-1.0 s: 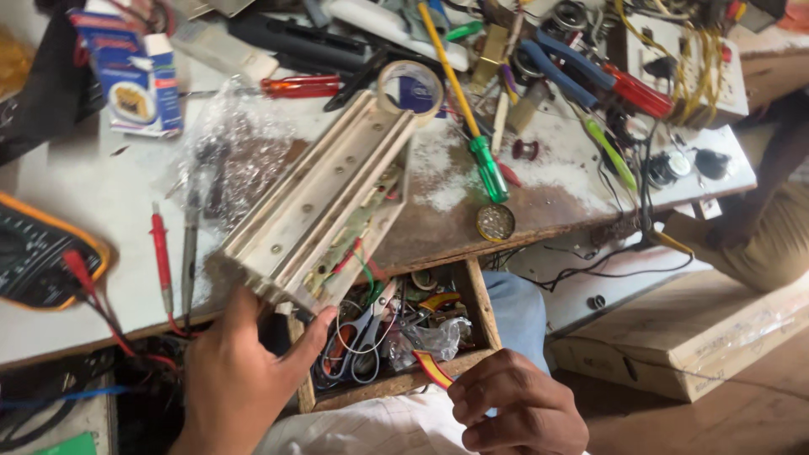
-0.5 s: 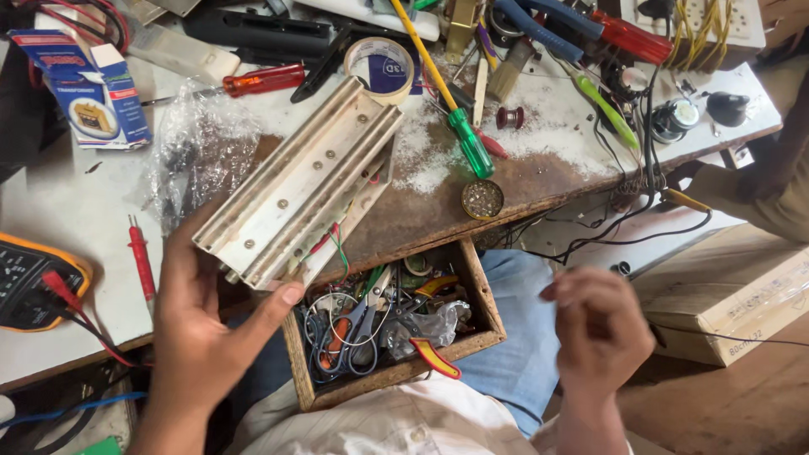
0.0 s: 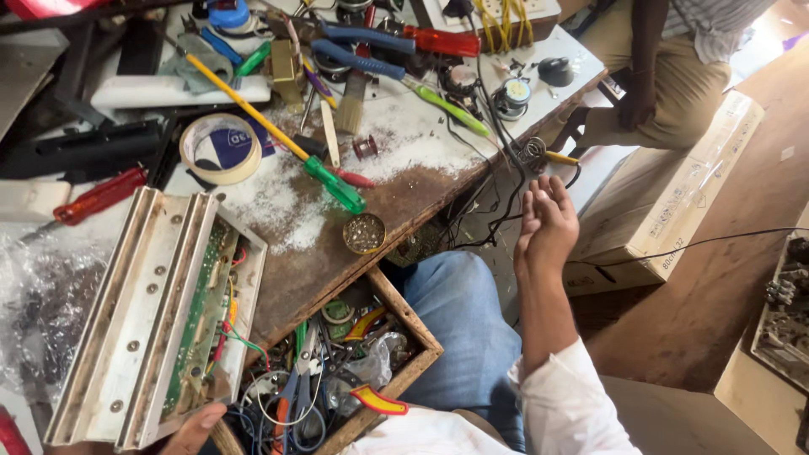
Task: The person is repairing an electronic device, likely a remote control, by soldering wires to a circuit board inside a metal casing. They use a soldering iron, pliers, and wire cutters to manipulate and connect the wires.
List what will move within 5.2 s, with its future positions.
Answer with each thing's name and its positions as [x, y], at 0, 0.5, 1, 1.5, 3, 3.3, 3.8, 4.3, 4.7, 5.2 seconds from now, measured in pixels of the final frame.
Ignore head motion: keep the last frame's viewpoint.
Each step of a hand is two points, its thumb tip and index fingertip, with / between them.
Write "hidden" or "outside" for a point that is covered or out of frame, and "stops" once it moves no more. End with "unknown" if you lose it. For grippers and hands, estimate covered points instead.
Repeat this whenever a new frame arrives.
metal casing with circuit board: [158, 316] [169, 312] [183, 286] [182, 286] [173, 289] [211, 284] [202, 285] stops
yellow soldering iron: [559, 157] [571, 152] [663, 192] [470, 265] [449, 119] [482, 178] [371, 355] [598, 213] [592, 233] [211, 235]
black and blue capacitor: hidden hidden hidden hidden [399, 167] [439, 236] [346, 440] [140, 320] [189, 263] [171, 285]
left hand: [230, 394]/[217, 368] [233, 397]/[176, 344] [224, 370]/[187, 335] [227, 368]/[187, 332] [165, 355]/[208, 340] [236, 362]/[283, 354] outside/[330, 415] [184, 312]/[194, 303] [225, 263]/[224, 252] [221, 272]/[226, 260]
right hand: [546, 191]/[554, 171] [571, 113]/[569, 113] [664, 192]/[675, 185] [471, 266]/[473, 249] [401, 166]/[443, 95] [444, 256]/[505, 210] [394, 442]/[425, 381] [664, 230]/[623, 203] [666, 290]/[642, 263] [266, 303]/[288, 259]

